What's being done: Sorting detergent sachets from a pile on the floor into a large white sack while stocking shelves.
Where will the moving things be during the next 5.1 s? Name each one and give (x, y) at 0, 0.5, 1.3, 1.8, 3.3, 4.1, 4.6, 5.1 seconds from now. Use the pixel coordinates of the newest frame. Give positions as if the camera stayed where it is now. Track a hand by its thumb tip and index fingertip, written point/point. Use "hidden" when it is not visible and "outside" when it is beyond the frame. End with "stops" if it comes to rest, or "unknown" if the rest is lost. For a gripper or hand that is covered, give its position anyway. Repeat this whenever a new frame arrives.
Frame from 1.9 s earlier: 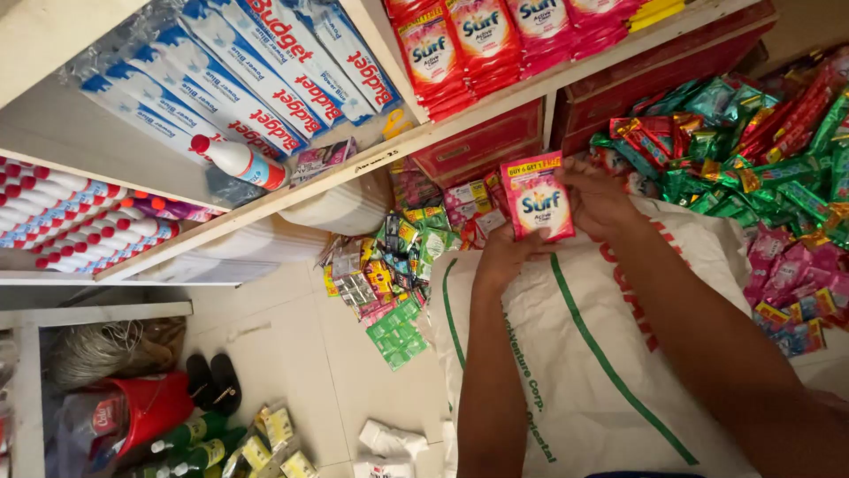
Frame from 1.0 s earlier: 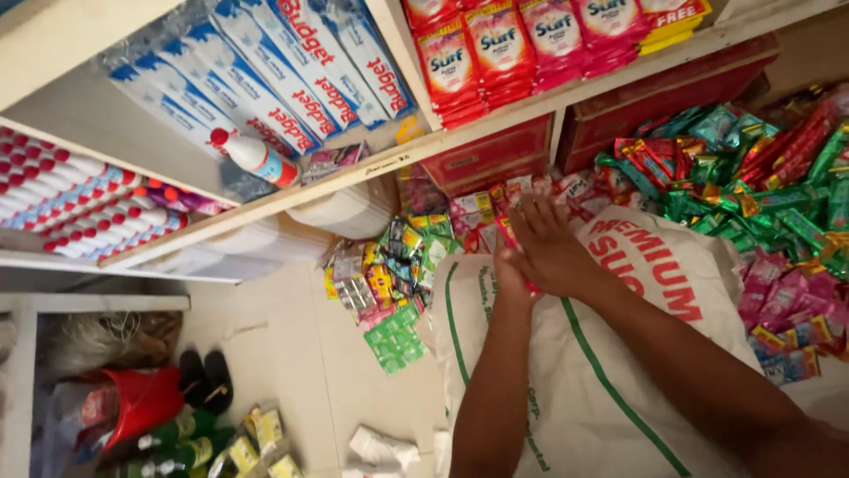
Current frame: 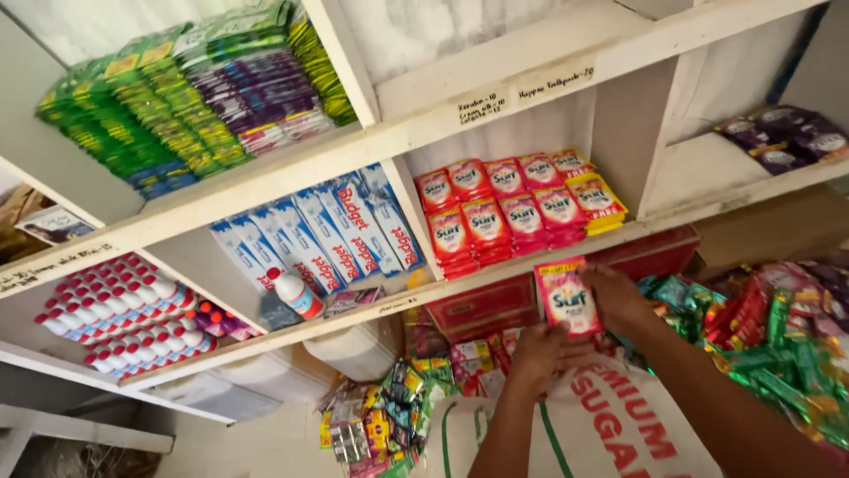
pink Surf detergent sachet: (568, 299) (568, 215) (552, 184) (542, 165) hidden hidden hidden hidden
pink Surf detergent sachet: hidden hidden hidden hidden hidden hidden (617, 351) (567, 342)
large white sugar sack: (590, 432) (590, 432) (610, 428) (610, 464) outside outside outside outside
left hand: (566, 325)/(568, 328) (561, 236)/(568, 249) (563, 369)/(554, 376) (548, 383)/(555, 382) (559, 381)/(558, 384) (617, 391)/(601, 377) (576, 352)/(581, 359) (552, 367)/(551, 371)
right hand: (584, 273)/(573, 275) (583, 215)/(585, 216) (537, 170)/(538, 155) (553, 271)/(546, 285) (619, 399)/(616, 390) (635, 364)/(638, 361) (646, 339)/(636, 336) (605, 321)/(579, 323)

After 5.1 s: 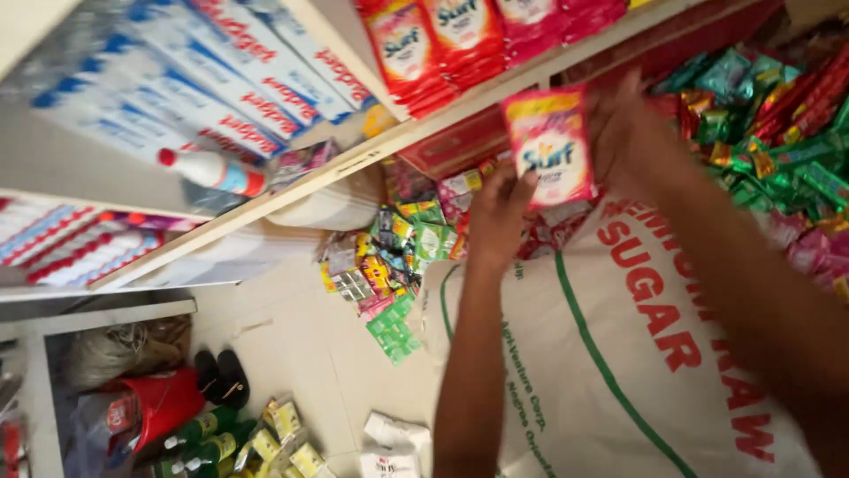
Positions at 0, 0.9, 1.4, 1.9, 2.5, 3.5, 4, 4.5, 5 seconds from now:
pink Surf detergent sachet: (550, 149) (520, 204) (520, 210) (512, 212) (516, 232) (509, 208) (508, 205) (562, 209) (556, 197)
left hand: (532, 182)/(530, 186) (505, 204)/(508, 199) (494, 200)/(498, 207) (485, 201)/(488, 201) (478, 211)/(497, 212) (495, 206)/(501, 202) (502, 215)/(498, 200) (551, 228)/(555, 221) (551, 235)/(548, 221)
right hand: (601, 111)/(566, 119) (530, 210)/(542, 212) (530, 223)/(540, 219) (523, 222)/(524, 208) (521, 252)/(522, 248) (522, 235)/(520, 227) (544, 210)/(545, 213) (573, 160)/(575, 166) (561, 180)/(555, 173)

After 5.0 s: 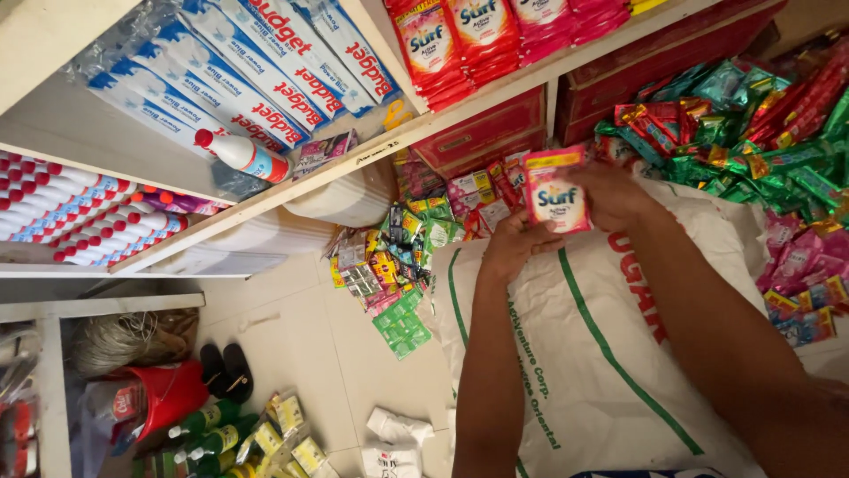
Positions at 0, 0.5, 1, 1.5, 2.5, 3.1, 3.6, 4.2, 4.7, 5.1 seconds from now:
pink Surf detergent sachet: (557, 191) (551, 181) (552, 180) (543, 185) (543, 190) (493, 217) (537, 243) (542, 215) (559, 200) (556, 161)
left hand: (551, 226)/(549, 213) (539, 218)/(535, 216) (534, 205)/(533, 211) (485, 194)/(509, 193) (472, 214)/(476, 187) (470, 203)/(506, 182) (481, 217)/(524, 204) (545, 235)/(549, 215) (572, 234)/(565, 224) (541, 179)/(555, 198)
right hand: (563, 175)/(557, 170) (559, 173)/(550, 169) (558, 173)/(551, 166) (551, 174)/(543, 167) (573, 160)/(528, 155) (486, 252)/(490, 202) (523, 185)/(536, 147) (552, 181)/(552, 177) (567, 153)/(570, 160) (578, 108)/(569, 133)

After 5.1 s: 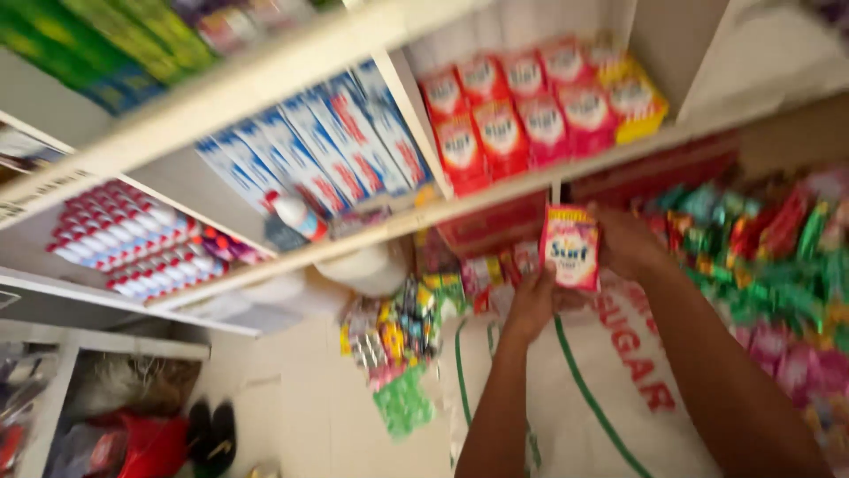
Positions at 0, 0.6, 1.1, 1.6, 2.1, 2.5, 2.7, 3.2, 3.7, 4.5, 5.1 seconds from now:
pink Surf detergent sachet: (572, 248) (569, 187) (523, 75) (510, 61) (530, 73) (530, 73) (530, 73) hidden hidden hidden hidden
large white sugar sack: (590, 392) (590, 392) (590, 392) (575, 297) (573, 327) (590, 376) (602, 408) (617, 473) outside (606, 466) (611, 468)
left hand: (559, 261)/(570, 279) (555, 212)/(563, 221) (541, 143)/(544, 146) (549, 275)/(554, 274) (564, 288)/(566, 290) (586, 316)/(587, 315) (577, 317)/(577, 318) (581, 342)/(579, 345) (563, 310)/(557, 313) (580, 313)/(575, 316) (573, 306)/(572, 308)
right hand: (592, 206)/(584, 226) (584, 149)/(576, 154) (529, 42)/(527, 27) (515, 71)/(512, 40) (599, 222)/(598, 238) (587, 264)/(593, 267) (598, 256)/(603, 261) (613, 313)/(611, 309) (607, 317)/(610, 309) (594, 257)/(602, 248) (596, 273)/(597, 268)

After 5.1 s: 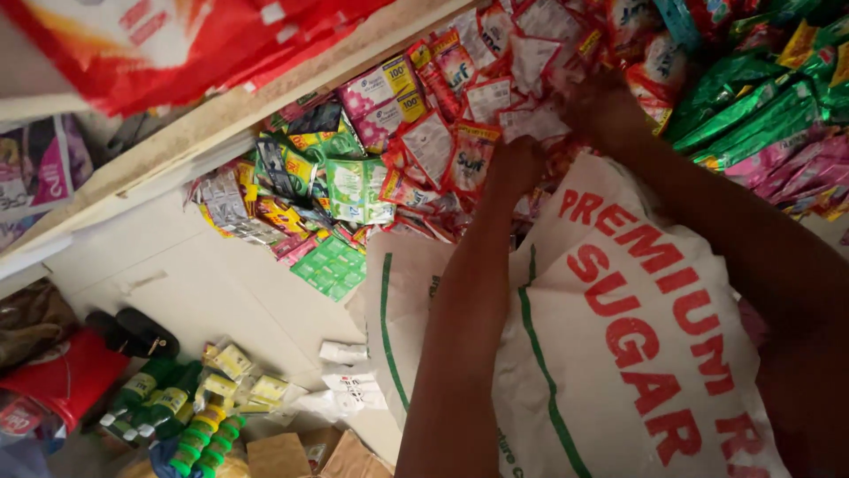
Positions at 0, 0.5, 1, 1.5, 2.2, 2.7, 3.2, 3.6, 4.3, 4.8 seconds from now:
pink Surf detergent sachet: hidden (596, 129) (480, 262) (457, 243) (474, 238) (462, 230) (494, 271) (504, 313) (510, 306) (463, 265)
large white sugar sack: (577, 339) (577, 432) outside stops
left hand: (537, 154)/(534, 154) (525, 142)/(532, 140) (462, 279)/(459, 255) (428, 241)/(434, 224) (470, 243)/(467, 230) (467, 249)/(460, 233) (497, 296)/(486, 267) (459, 295)/(474, 317) (473, 283)/(489, 293) (428, 255)/(449, 238)
right hand: (574, 110)/(575, 96) (641, 171)/(628, 146) (574, 265)/(564, 242) (504, 276)/(502, 265) (501, 252)/(508, 214) (502, 243)/(508, 198) (508, 253)/(501, 241) (510, 276)/(509, 276) (533, 253)/(531, 269) (503, 268)/(504, 254)

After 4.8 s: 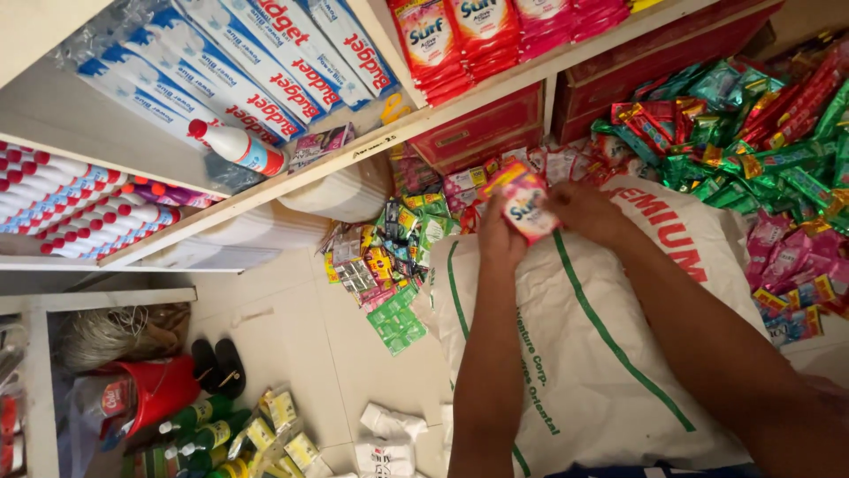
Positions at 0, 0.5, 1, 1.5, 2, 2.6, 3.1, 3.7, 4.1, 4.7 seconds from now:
pink Surf detergent sachet: (521, 203) (511, 196) (509, 195) (518, 211) (508, 211) (531, 218) (554, 196) (561, 111) outside outside
large white sugar sack: (594, 339) (594, 339) (594, 339) (594, 339) (594, 339) (594, 339) (594, 339) (594, 339) (594, 339) (562, 233)
left hand: (500, 188)/(514, 185) (471, 190)/(494, 178) (465, 193)/(487, 181) (470, 195)/(502, 178) (496, 199)/(526, 186) (476, 195)/(512, 174) (507, 185)/(528, 162) (556, 144)/(554, 148) (537, 38)/(536, 43) (546, 196)/(550, 183)
right hand: (548, 203)/(549, 201) (539, 207)/(541, 212) (528, 208)/(528, 206) (520, 218)/(528, 171) (504, 233)/(513, 179) (550, 176)/(551, 172) (576, 147)/(569, 152) (581, 56)/(579, 69) outside outside

